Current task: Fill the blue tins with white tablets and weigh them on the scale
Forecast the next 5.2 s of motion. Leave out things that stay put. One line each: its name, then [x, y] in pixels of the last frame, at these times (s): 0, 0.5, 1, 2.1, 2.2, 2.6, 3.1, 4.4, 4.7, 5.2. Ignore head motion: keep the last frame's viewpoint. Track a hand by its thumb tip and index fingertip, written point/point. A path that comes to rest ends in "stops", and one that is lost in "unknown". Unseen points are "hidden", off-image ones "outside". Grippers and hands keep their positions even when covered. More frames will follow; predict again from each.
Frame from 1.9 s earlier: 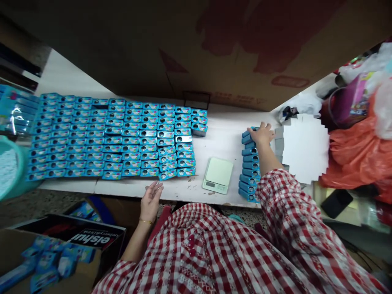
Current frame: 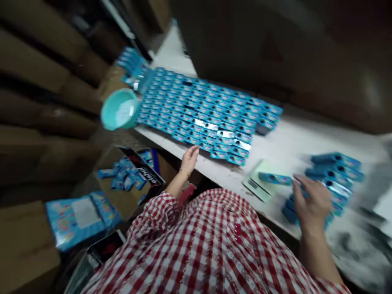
handful of white tablets: hidden hidden [133, 107] [146, 118] [165, 132] [225, 173] [251, 180] [238, 193] [241, 196] [238, 189]
left hand: [197, 150]/[198, 146] [125, 113]/[126, 112] [137, 109]/[135, 110] [145, 110]/[144, 110] [166, 124]/[165, 124] [225, 168]/[226, 170] [252, 172]/[255, 175] [243, 185]/[245, 189] [247, 189]/[250, 192] [241, 179]/[244, 183]
right hand: [290, 183]/[290, 175] [197, 152]/[193, 141] [187, 152]/[191, 150] [156, 141]/[156, 135] [158, 143]/[159, 137] [220, 182]/[216, 180] [268, 184]/[263, 181] [247, 185]/[243, 187] [251, 187]/[247, 189] [249, 191]/[248, 189]

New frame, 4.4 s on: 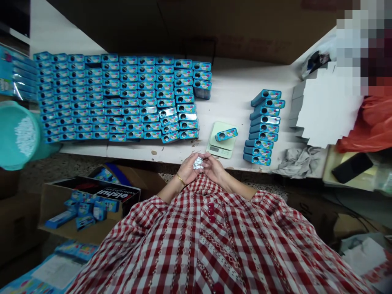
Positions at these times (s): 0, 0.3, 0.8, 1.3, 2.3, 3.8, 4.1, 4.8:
handful of white tablets: [198, 163] [201, 165] [198, 160] [191, 160] [191, 164] [199, 154] [197, 160] [194, 164]
left hand: [200, 153]/[202, 157] [203, 156]/[207, 157] [199, 149]/[201, 152] [191, 150]/[192, 152] [192, 155]/[193, 156] [201, 147]/[203, 146] [199, 153]/[201, 152] [196, 158]/[198, 155]
right hand: [205, 152]/[203, 155] [209, 152]/[206, 155] [207, 157]/[207, 155] [225, 137]/[219, 133] [234, 144]/[233, 141] [225, 136]/[221, 134] [207, 161]/[203, 158] [222, 150]/[217, 147]

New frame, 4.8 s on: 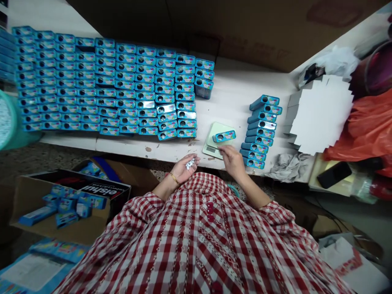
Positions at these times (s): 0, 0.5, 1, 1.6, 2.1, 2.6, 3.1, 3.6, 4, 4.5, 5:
blue tin: [225, 136] [225, 136] [225, 136] [225, 136] [225, 136] [225, 136] [225, 136] [225, 136] [221, 132] [203, 93] [203, 93]
blue tin: [269, 100] [269, 100] [269, 100] [269, 100] [269, 100] [269, 100] [269, 100] [269, 100] [269, 100] [269, 100] [243, 106]
handful of white tablets: [190, 164] [193, 168] [195, 166] [203, 149] [186, 159] [185, 162] [185, 163] [186, 161] [181, 159] [176, 157] [185, 157]
left hand: [193, 158]/[195, 155] [196, 157]/[203, 154] [197, 158]/[200, 158] [204, 143]/[210, 139] [188, 153]/[192, 149] [186, 157]/[191, 152] [185, 158]/[190, 154] [188, 156]/[193, 153] [182, 154]/[186, 150] [176, 154]/[180, 149] [186, 152]/[190, 148]
right hand: [220, 152]/[215, 149] [201, 170]/[193, 162] [200, 166]/[197, 163] [220, 139]/[217, 138] [229, 159]/[225, 157] [222, 150]/[221, 147] [219, 147]/[217, 146] [227, 140]/[223, 138] [226, 135]/[222, 127] [229, 100]/[228, 91] [240, 109]/[243, 102]

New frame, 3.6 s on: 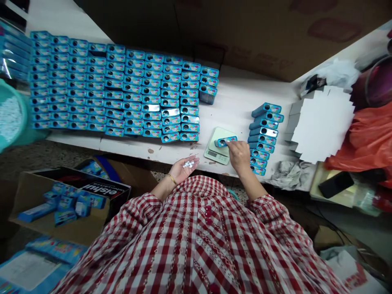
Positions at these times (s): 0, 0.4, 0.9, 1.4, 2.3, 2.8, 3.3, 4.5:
blue tin: [226, 142] [223, 136] [207, 98] stops
blue tin: [272, 108] [272, 108] [272, 108] [246, 113] [226, 143] stops
handful of white tablets: [188, 164] [183, 162] [178, 160] [187, 160] [188, 157] hidden hidden hidden
left hand: [190, 159]/[195, 156] [184, 157]/[188, 153] [179, 156]/[182, 152] [188, 155]/[192, 152] [189, 153]/[193, 150] [217, 147]/[222, 148] [223, 143]/[227, 145] [132, 139]/[132, 136]
right hand: [229, 145]/[225, 142] [228, 140]/[224, 132] [233, 106]/[232, 97] [243, 116]/[247, 108] [240, 149]/[242, 139] [240, 159]/[239, 153] [246, 166]/[244, 160] [219, 149]/[215, 142]

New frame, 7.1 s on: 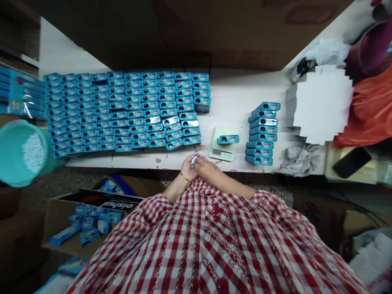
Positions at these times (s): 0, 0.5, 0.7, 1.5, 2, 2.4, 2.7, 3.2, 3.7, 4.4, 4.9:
handful of white tablets: [194, 161] [206, 152] [200, 158] [195, 164] [198, 168] [199, 167] [206, 158] [202, 160] [199, 163] stops
left hand: [197, 154]/[198, 156] [206, 146]/[207, 146] [200, 150]/[201, 151] [196, 157]/[198, 158] [201, 160]/[207, 157] [203, 161]/[205, 160] [207, 153]/[212, 151] [203, 154]/[208, 151] [200, 157]/[204, 154] [202, 157]/[206, 154] [199, 156]/[203, 154]
right hand: [196, 168]/[194, 167] [224, 142]/[221, 140] [225, 141]/[221, 138] [226, 141]/[222, 140] [204, 171]/[199, 167] [204, 170]/[202, 169] [221, 150]/[218, 149] [227, 139]/[225, 138] [237, 142]/[237, 140] [229, 139]/[228, 137] [236, 139]/[235, 137]

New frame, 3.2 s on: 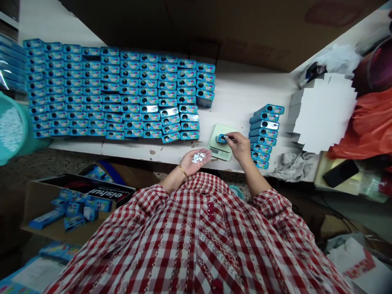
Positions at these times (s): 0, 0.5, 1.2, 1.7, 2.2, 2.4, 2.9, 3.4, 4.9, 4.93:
blue tin: [225, 139] [225, 139] [225, 139] [225, 139] [225, 139] [220, 119] [205, 104] stops
blue tin: [274, 109] [274, 109] [274, 109] [274, 109] [274, 109] [274, 109] [273, 109] [234, 128] [227, 139] [227, 139]
handful of white tablets: [198, 158] [194, 160] [196, 160] [193, 159] [195, 159] [185, 158] [185, 158] [190, 157] [196, 165] [195, 165]
left hand: [200, 151]/[205, 149] [196, 154]/[201, 151] [198, 154]/[203, 151] [195, 153]/[200, 151] [198, 152]/[200, 153] [189, 152]/[190, 153] [187, 151]/[188, 151] [192, 150]/[194, 151] [202, 158]/[204, 159] [202, 158]/[204, 159]
right hand: [227, 138]/[225, 137] [237, 143]/[237, 140] [229, 139]/[228, 137] [236, 140]/[235, 138] [228, 143]/[227, 133] [222, 124]/[222, 115] [261, 106]/[275, 100] [230, 126]/[238, 119] [199, 169]/[195, 167] [199, 170]/[195, 167]

